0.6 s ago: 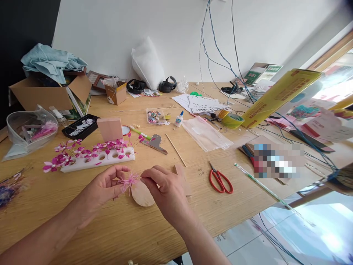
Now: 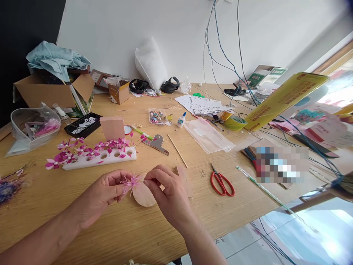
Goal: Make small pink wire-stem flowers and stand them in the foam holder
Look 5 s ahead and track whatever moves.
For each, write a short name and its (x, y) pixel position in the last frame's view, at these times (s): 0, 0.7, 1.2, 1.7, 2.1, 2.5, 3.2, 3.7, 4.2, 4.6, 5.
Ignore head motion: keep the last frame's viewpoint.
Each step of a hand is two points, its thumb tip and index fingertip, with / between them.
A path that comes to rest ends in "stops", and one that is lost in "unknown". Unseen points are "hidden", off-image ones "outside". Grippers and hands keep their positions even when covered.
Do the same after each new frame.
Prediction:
pink thread bundle on wire stem: (131, 183) (130, 190) (133, 190) (135, 186) (141, 177) (139, 178) (142, 178) (144, 179) (146, 178) (145, 182) (147, 177)
left hand: (133, 186)/(134, 180) (114, 193)/(125, 192) (130, 188)/(136, 190) (130, 187)/(135, 184) (134, 187)/(136, 183) (139, 179)/(141, 182) (140, 180)/(141, 180) (141, 182)/(143, 185) (126, 191)/(136, 195) (141, 181)/(144, 179) (139, 178)/(145, 176)
right hand: (147, 177)/(145, 185) (143, 189)/(139, 197) (147, 190)/(142, 194) (140, 185)/(140, 192) (147, 177)/(146, 185) (144, 179)/(143, 187) (142, 179)/(143, 185) (145, 178)/(146, 185) (149, 176)/(151, 184) (146, 182)/(146, 190) (150, 180)/(146, 187)

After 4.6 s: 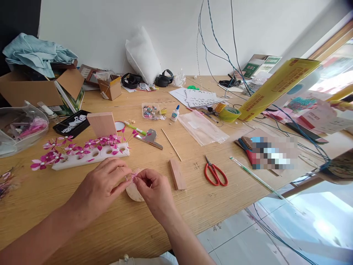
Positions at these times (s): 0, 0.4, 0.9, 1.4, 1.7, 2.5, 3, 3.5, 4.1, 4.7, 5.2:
pink thread bundle on wire stem: (134, 178) (137, 173) (139, 171) (141, 173) (141, 172) (140, 176) (141, 178) (141, 178) (140, 181) (144, 183) (145, 183)
left hand: (129, 177)/(133, 175) (128, 174)/(134, 172) (120, 177)/(135, 176) (131, 172)/(139, 169) (132, 184)/(136, 183) (135, 173)/(140, 175) (126, 175)/(144, 171) (135, 179)/(141, 176) (130, 164)/(135, 162) (139, 177)/(145, 178) (132, 159)/(133, 160)
right hand: (136, 177)/(136, 186) (140, 175)/(136, 183) (141, 170)/(141, 179) (140, 170)/(142, 178) (143, 170)/(145, 178) (142, 178)/(140, 185) (143, 180)/(143, 187) (144, 178)/(141, 184) (145, 182)/(144, 189) (145, 182)/(146, 190) (148, 182)/(149, 189)

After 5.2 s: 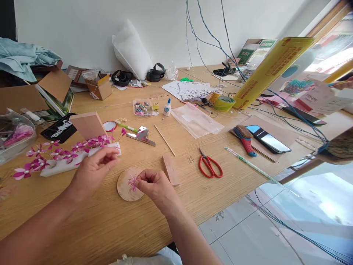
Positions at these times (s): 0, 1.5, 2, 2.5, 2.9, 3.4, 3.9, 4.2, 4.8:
pink thread bundle on wire stem: (133, 183) (133, 183) (132, 179) (135, 175) (135, 173) (125, 183) (128, 182) (131, 180) (131, 179)
left hand: (117, 160)/(119, 161) (117, 164)/(123, 163) (126, 179)/(133, 171) (127, 176)/(126, 181) (128, 182)/(135, 175) (130, 189)/(144, 166) (131, 174)/(138, 180) stops
right hand: (136, 182)/(137, 189) (137, 183)/(137, 191) (135, 179)/(137, 186) (140, 176)/(138, 183) (140, 174)/(136, 181) (131, 182)/(130, 188) (130, 179)/(131, 183) (133, 176)/(132, 180) (135, 178)/(134, 168)

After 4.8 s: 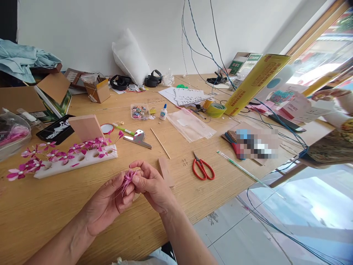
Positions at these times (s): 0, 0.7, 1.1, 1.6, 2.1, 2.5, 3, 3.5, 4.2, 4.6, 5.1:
pink thread bundle on wire stem: (128, 179) (121, 179) (109, 175) (112, 179) (114, 178) (115, 179) (118, 184) (112, 185) (115, 190) (113, 189) (119, 188)
left hand: (127, 174)/(133, 179) (125, 177)/(124, 180) (118, 174)/(114, 175) (117, 176)/(110, 187) (120, 178)/(116, 183) (119, 179)/(116, 183) (113, 195)/(116, 169) (118, 191)/(122, 177) (119, 194)/(123, 181) (112, 181)/(111, 191) (102, 179)/(105, 176)
right hand: (132, 178)/(131, 168) (130, 177)/(134, 171) (120, 195)/(122, 190) (132, 185)/(123, 194) (131, 185)/(124, 191) (129, 183)/(125, 192) (131, 182)/(127, 192) (122, 186)/(118, 195) (127, 186)/(126, 194) (124, 187)/(125, 193) (129, 186)/(128, 196)

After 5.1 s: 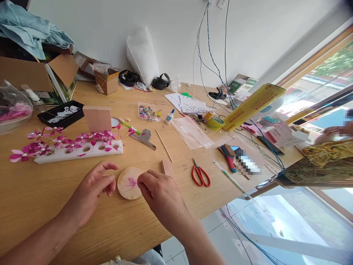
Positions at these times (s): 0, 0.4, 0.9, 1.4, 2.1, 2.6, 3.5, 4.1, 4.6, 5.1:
pink thread bundle on wire stem: (131, 183) (131, 187) (132, 188) (130, 188) (128, 187) (129, 187) (132, 188) (132, 195) (135, 200) (135, 197)
left hand: (117, 172)/(118, 170) (133, 184)/(140, 186) (124, 179)/(130, 177) (140, 201)/(149, 177) (136, 189)/(135, 187) (142, 195)/(144, 178) (121, 182)/(126, 170) (139, 197)/(148, 177) (142, 203)/(143, 191) (143, 201)/(141, 193)
right hand: (141, 183)/(140, 193) (138, 186)/(138, 195) (141, 186)/(140, 195) (138, 191)/(137, 200) (141, 185)/(138, 194) (141, 184)/(140, 195) (145, 185)/(143, 193) (143, 192)/(146, 205) (143, 200)/(142, 208) (143, 199)/(143, 205)

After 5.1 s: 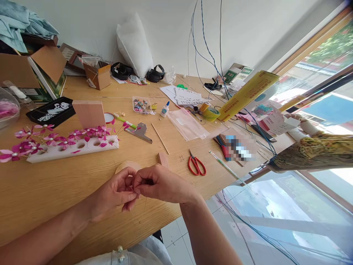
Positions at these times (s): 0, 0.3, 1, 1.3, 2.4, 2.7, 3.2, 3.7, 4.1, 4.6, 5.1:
pink thread bundle on wire stem: (131, 189) (130, 186) (125, 182) (118, 178) (121, 173) (121, 170) (120, 167) (117, 166) hidden hidden hidden
left hand: (139, 192)/(137, 185) (139, 190)/(138, 188) (135, 182)/(131, 188) (131, 175)/(125, 183) (134, 174)/(127, 183) (134, 170)/(127, 179) (132, 170)/(124, 176) (125, 167)/(122, 176) (122, 164)/(123, 173) (123, 165)/(125, 175) (126, 160)/(122, 164)
right hand: (139, 190)/(139, 196) (141, 187)/(139, 193) (140, 183)/(140, 188) (137, 180)/(132, 181) (143, 177)/(139, 185) (140, 175)/(138, 186) (136, 178)/(132, 179) (130, 170)/(128, 175) (131, 170)/(128, 170) (132, 169)/(130, 171) (131, 170)/(122, 166)

